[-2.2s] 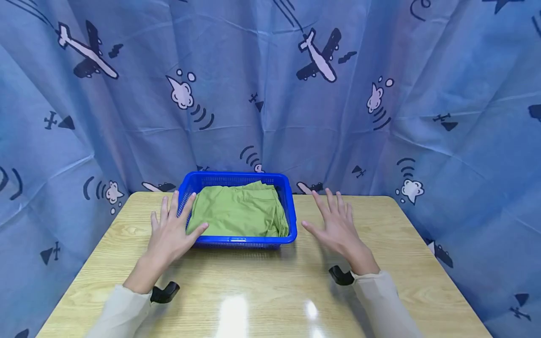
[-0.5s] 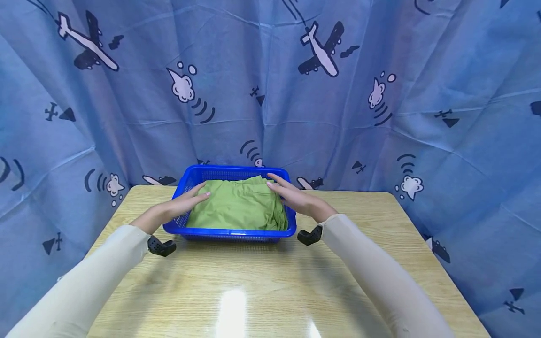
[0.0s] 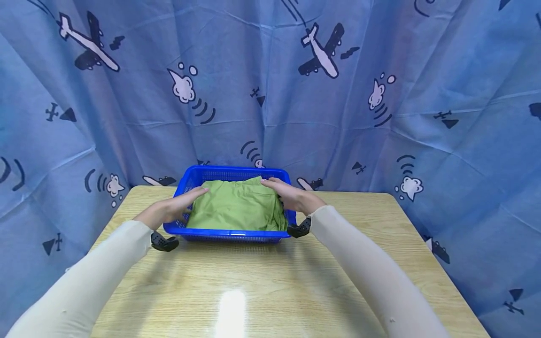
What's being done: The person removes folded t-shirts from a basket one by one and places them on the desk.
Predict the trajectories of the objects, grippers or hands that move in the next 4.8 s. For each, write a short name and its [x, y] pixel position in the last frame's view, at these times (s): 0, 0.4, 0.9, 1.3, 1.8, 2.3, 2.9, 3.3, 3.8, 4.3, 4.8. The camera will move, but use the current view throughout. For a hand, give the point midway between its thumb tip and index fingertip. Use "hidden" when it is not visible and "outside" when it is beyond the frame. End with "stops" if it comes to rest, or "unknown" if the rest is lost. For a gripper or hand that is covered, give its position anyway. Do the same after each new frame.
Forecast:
left hand: [215, 186] [213, 186] [210, 185] [209, 186] [212, 191] [215, 191] [217, 192] [219, 198] [220, 208] [222, 210] [217, 196]
right hand: [275, 179] [277, 179] [278, 179] [272, 181] [261, 189] [255, 194] [258, 188] [260, 202] [265, 201] [264, 214] [267, 190]

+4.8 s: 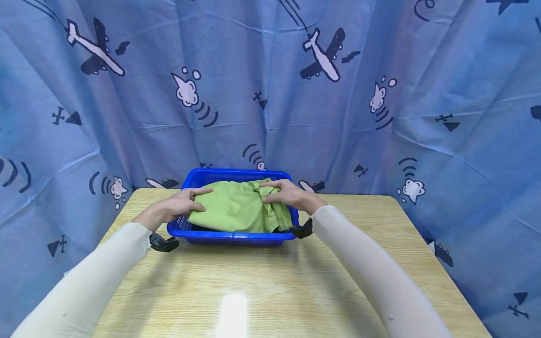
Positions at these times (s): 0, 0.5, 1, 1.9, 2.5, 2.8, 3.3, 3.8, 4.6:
light green folded t-shirt: [238, 206] [249, 192] [256, 197] [236, 209] [240, 200] [254, 185] [299, 174] [329, 187] [344, 201]
left hand: [219, 199] [225, 185] [232, 178] [219, 192] [218, 188] [230, 179] [273, 168] [303, 182] [324, 196]
right hand: [269, 192] [282, 174] [288, 183] [260, 204] [266, 185] [285, 163] [330, 153] [358, 170] [372, 186]

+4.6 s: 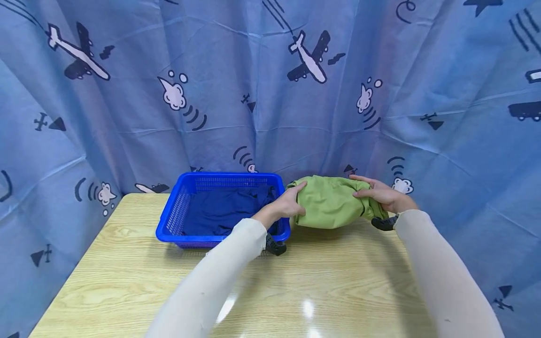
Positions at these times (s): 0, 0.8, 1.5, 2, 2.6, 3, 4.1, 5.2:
light green folded t-shirt: [333, 201] [325, 203] [322, 211] [314, 212] stops
left hand: [314, 196] [313, 201] [309, 201] [307, 198] [291, 199] [277, 199] [220, 198] [210, 206]
right hand: [361, 185] [354, 193] [355, 206] [353, 192] [333, 189] [318, 192] [269, 198] [266, 191]

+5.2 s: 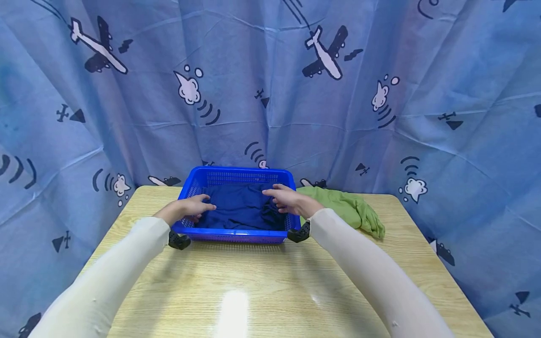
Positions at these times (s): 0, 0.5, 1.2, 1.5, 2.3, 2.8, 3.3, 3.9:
navy blue folded t-shirt: [241, 207] [239, 206] [240, 206] [239, 206] [240, 206] [241, 200] [246, 188] [261, 185]
left hand: [222, 201] [224, 200] [224, 197] [227, 200] [227, 206] [222, 195] [224, 181] [236, 178]
right hand: [278, 188] [266, 190] [273, 194] [269, 200] [270, 200] [276, 188] [285, 176] [303, 174]

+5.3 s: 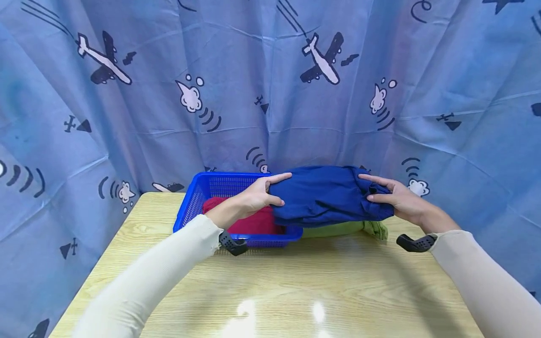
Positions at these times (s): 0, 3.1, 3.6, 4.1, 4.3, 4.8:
navy blue folded t-shirt: [328, 195] [396, 253] stops
left hand: [298, 190] [370, 257] stops

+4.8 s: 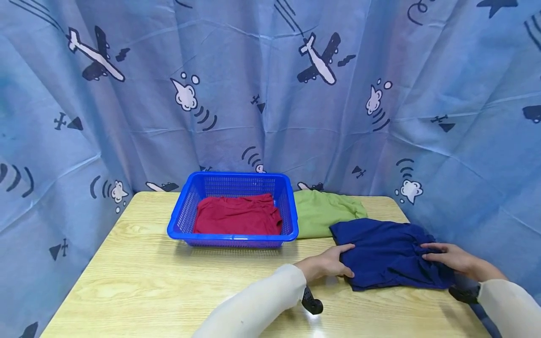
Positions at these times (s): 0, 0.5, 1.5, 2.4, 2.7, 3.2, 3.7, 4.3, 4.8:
left hand: [364, 259] [355, 248] [333, 217] [271, 193] [257, 191] [241, 193] [225, 197] [222, 210] [226, 211]
right hand: [430, 250] [431, 229] [384, 201] [325, 191] [308, 188] [286, 191] [273, 195] [268, 203] [266, 205]

